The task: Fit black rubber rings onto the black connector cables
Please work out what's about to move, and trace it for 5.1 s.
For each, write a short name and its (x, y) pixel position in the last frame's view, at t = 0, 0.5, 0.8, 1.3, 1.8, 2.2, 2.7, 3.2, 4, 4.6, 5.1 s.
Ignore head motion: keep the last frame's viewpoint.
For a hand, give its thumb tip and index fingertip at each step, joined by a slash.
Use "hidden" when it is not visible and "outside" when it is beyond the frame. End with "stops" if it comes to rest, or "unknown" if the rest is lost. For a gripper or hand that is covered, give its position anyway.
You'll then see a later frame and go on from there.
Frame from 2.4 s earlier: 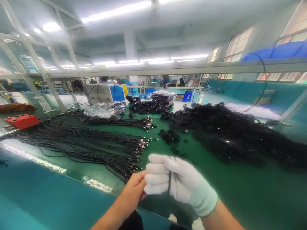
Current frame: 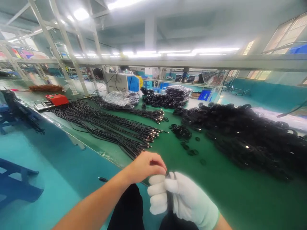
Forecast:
black connector cable: (170, 197) (178, 172) (176, 171) (173, 182) (175, 182) (171, 173) (171, 173) (173, 172) (175, 172) (181, 161) (178, 163)
left hand: (165, 171)/(166, 172) (156, 182)/(160, 186) (166, 173)/(163, 179) (171, 166)/(168, 168) (169, 165)/(172, 165) (167, 173)/(167, 170) (165, 170)/(172, 168) (171, 169)/(180, 170) (169, 162)/(179, 165) (174, 156)/(179, 152) (175, 162)/(176, 159)
right hand: (173, 186)/(166, 187) (181, 156)/(174, 151) (173, 158)/(168, 153) (168, 172)/(160, 173) (176, 176)/(170, 174) (171, 182)/(163, 190) (169, 186)/(160, 196) (170, 180)/(160, 195) (171, 186)/(162, 159) (177, 166)/(167, 159) (171, 174)/(167, 170)

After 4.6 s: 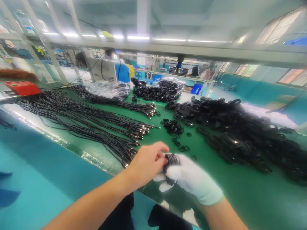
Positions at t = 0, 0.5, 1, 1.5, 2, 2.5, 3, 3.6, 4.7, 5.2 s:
black connector cable: (171, 165) (169, 166) (172, 162) (169, 168) (169, 167) (171, 162) (169, 166) (173, 165) (189, 154) (179, 157)
black rubber ring: hidden hidden hidden hidden hidden hidden hidden (182, 147) (170, 153) (171, 163)
left hand: (164, 159)/(169, 153) (165, 165)/(166, 161) (169, 179)/(167, 180) (162, 161)/(165, 162) (161, 160)/(169, 159) (166, 177)/(167, 176) (163, 160)/(167, 159) (179, 147)/(181, 148) (165, 151)/(166, 155) (165, 178)/(166, 170)
right hand: (166, 173)/(156, 163) (160, 181)/(155, 176) (168, 161)/(163, 160) (163, 171)/(154, 168) (164, 171)/(156, 169) (168, 160)/(162, 159) (165, 171)/(159, 169) (169, 177)/(159, 167) (184, 157)/(174, 154) unknown

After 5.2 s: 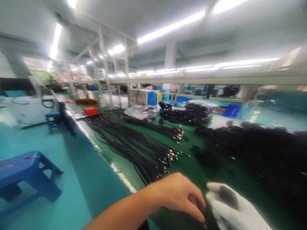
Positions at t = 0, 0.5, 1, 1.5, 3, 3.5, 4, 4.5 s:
black connector cable: (222, 202) (209, 202) (224, 207) (223, 199) (203, 193) (210, 199) (203, 186) (204, 184)
black rubber ring: (211, 207) (214, 223) (210, 214) hidden hidden hidden hidden hidden
left hand: (205, 226)/(205, 215) (216, 229)/(212, 204) (198, 205)/(200, 216) (209, 186)/(216, 180) (193, 185)/(206, 185) (201, 191)/(210, 182) (198, 183)/(204, 176) (199, 182)/(205, 175)

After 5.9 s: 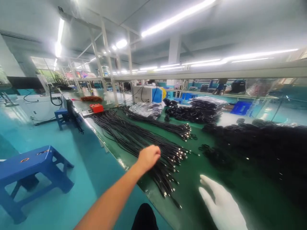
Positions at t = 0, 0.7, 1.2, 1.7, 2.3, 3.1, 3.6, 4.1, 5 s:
black connector cable: hidden hidden (143, 148) (153, 136) (231, 221) (226, 199) (235, 221) (238, 203) (259, 216)
left hand: (161, 156)/(161, 156) (154, 144)/(153, 140) (146, 147)/(146, 144) (154, 137)/(156, 136) (219, 188)/(217, 194) (202, 197)/(200, 203) (223, 188)/(217, 186) (195, 179)/(196, 185) unknown

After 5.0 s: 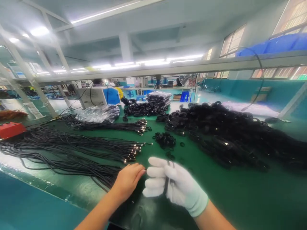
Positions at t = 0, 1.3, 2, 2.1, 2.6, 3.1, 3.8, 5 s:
black connector cable: (166, 183) (154, 197) (162, 178) (163, 176) (149, 201) (153, 209) (153, 197) (154, 199)
right hand: (168, 169)/(155, 166) (150, 186)/(142, 181) (161, 162)/(154, 156) (162, 160)/(155, 154) (144, 186)/(140, 186) (147, 197)/(139, 201) (148, 186)/(140, 195) (150, 222)/outside

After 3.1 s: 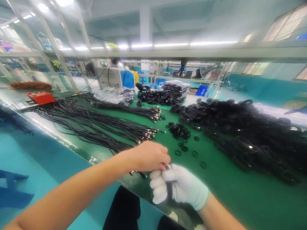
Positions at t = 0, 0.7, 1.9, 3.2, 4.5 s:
black connector cable: (169, 187) (170, 178) (173, 179) (169, 169) (167, 169)
left hand: (165, 167)/(161, 169) (166, 159)/(168, 159) (166, 173)/(176, 169) (163, 159)/(170, 153) (159, 160)/(164, 159)
right hand: (164, 176)/(156, 177) (167, 167)/(158, 173) (171, 196)/(164, 209) (165, 175)/(156, 164) (162, 170)/(157, 170)

